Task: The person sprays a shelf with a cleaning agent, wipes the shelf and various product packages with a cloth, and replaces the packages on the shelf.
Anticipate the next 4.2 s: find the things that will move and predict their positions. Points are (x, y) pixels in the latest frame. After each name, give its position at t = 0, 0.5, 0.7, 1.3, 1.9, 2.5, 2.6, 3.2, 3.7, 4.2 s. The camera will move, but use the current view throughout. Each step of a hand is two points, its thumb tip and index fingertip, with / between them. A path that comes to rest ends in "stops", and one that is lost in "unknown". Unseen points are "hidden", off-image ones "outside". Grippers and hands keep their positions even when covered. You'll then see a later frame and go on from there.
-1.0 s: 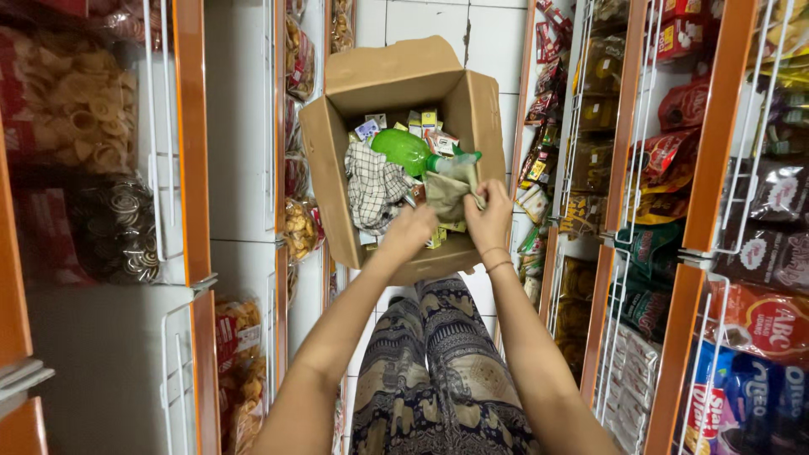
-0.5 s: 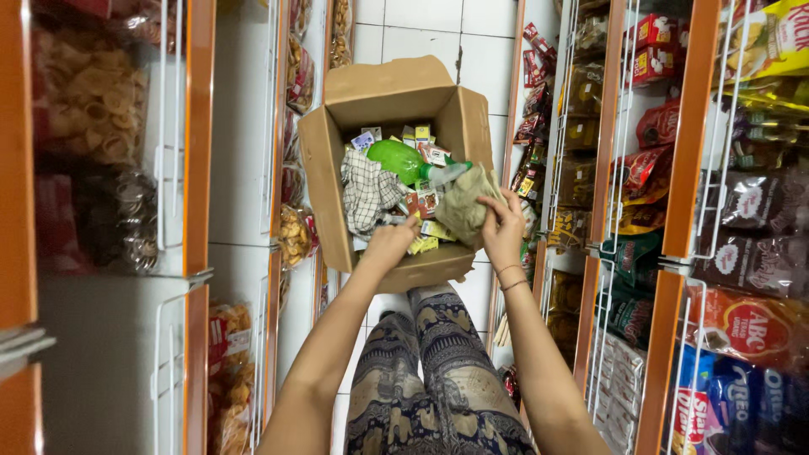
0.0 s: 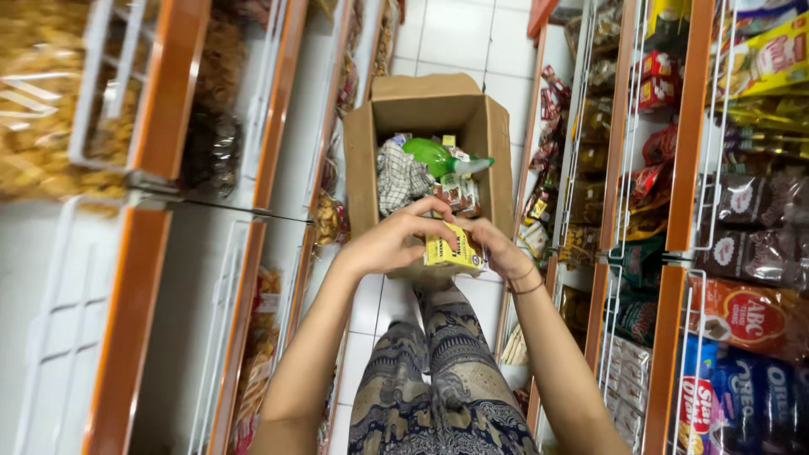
yellow Ultra Milk carton: (454, 249) (443, 250) (456, 233) (434, 183) (464, 186) (459, 171) (452, 187) (450, 249) (470, 230) (457, 245)
beige cloth: (426, 272) (407, 288) (364, 268) (442, 239) (413, 252) (443, 261) (397, 266) (384, 216) (436, 218) (410, 214)
left hand: (423, 254)/(453, 243) (412, 293)/(403, 245) (371, 261)/(368, 243) (459, 254)/(435, 216) (422, 276)/(409, 245) (433, 279)/(422, 249) (417, 277)/(387, 250) (405, 271)/(371, 223) (450, 259)/(422, 228) (439, 251)/(374, 220)
right hand: (472, 233)/(452, 227) (454, 244)/(427, 231) (454, 232)/(427, 218) (457, 181)/(420, 150) (485, 141)/(420, 125) (469, 157)/(446, 134) (453, 183)/(438, 148) (458, 210)/(422, 207) (457, 226)/(414, 176) (455, 209)/(408, 196)

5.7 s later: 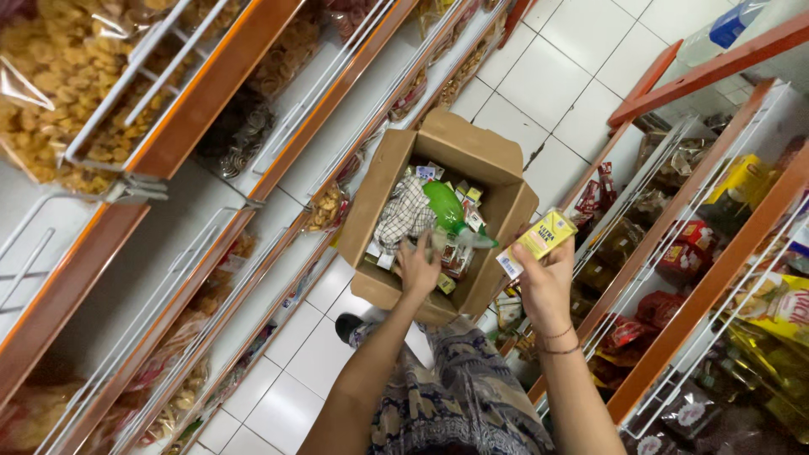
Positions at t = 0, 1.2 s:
checkered cloth: (404, 212) (481, 257)
left hand: (436, 248)/(422, 225) (471, 269)/(483, 244)
right hand: (516, 247)/(543, 219) (445, 231)/(459, 220)

